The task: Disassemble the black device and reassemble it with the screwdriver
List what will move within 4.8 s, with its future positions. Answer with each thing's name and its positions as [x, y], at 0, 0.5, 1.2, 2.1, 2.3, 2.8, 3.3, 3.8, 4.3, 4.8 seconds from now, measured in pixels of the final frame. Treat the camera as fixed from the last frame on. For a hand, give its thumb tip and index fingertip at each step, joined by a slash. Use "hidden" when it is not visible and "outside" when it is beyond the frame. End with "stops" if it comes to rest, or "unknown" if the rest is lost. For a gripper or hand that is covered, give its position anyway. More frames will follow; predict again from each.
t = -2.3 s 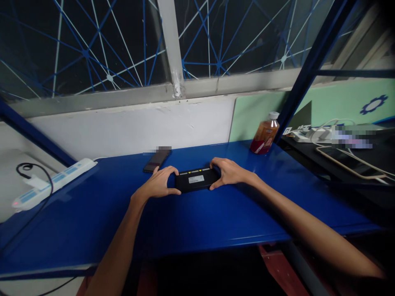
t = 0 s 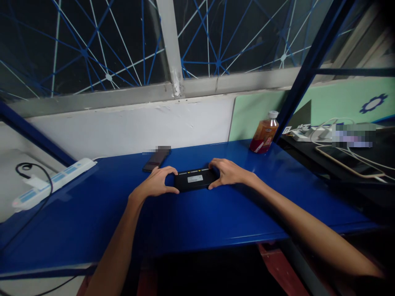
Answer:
black device with white label: [195, 179] [195, 178] [193, 179] [193, 178] [190, 179] stops
green and black screwdriver: hidden hidden [231, 169] [237, 142] [235, 147] [231, 152] [230, 153] [225, 154] [226, 154] [228, 152]
left hand: [179, 191]/[178, 177] [180, 189]/[179, 174] [181, 192]/[185, 168] [206, 186]/[206, 170] [202, 188]/[204, 172] [205, 187]/[205, 171] [206, 175]/[206, 170] [208, 173]/[208, 174] [206, 171]/[208, 173] [210, 193]/[209, 165]
right hand: [209, 189]/[210, 171] [209, 187]/[208, 169] [221, 165]/[225, 159] [236, 138]/[237, 141] [235, 138]/[236, 148] [230, 142]/[234, 151] [230, 141]/[234, 150] [227, 141]/[231, 152] [227, 142]/[231, 149] [230, 141]/[233, 147]

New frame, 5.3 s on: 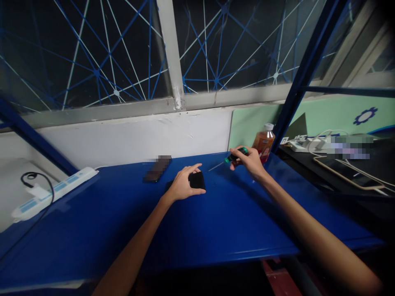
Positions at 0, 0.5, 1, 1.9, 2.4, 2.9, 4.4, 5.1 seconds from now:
right hand: [231, 150]/[233, 155] [230, 150]/[230, 156] [230, 150]/[231, 155] [231, 151]/[232, 149] [229, 154]/[230, 147] stops

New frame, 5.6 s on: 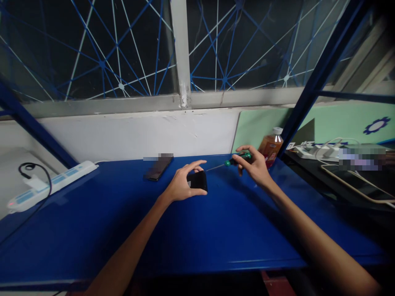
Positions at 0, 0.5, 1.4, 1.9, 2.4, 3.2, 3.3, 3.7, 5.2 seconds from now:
black device with white label: [191, 183] [190, 183] [190, 181] [191, 181] [191, 183] [187, 190] stops
left hand: [207, 193]/[207, 162] [207, 192]/[207, 163] [208, 192]/[208, 165] [208, 192]/[210, 166] [209, 193]/[211, 167] [207, 202]/[213, 174] [207, 202]/[213, 174] [208, 202]/[213, 173] [210, 183]/[210, 185]
right hand: [235, 157]/[237, 152] [238, 155]/[236, 151] [232, 161]/[236, 149] [230, 160]/[236, 152] [230, 160]/[237, 154] [233, 163]/[237, 160] stops

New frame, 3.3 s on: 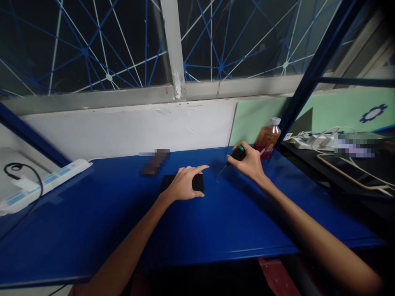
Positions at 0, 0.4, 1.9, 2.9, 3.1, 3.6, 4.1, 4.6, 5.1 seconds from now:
black device with white label: [184, 185] [184, 185] [184, 185] [187, 173] stops
left hand: [205, 196]/[210, 167] [205, 196]/[210, 167] [207, 177]/[206, 178] [202, 180]/[199, 155] stops
right hand: [229, 156]/[234, 152] [229, 156]/[233, 153] [228, 154]/[236, 151] [230, 152]/[240, 148] [231, 152]/[240, 148] [236, 149]/[237, 143] [234, 149]/[237, 140] [232, 149]/[237, 144] [233, 149]/[236, 145]

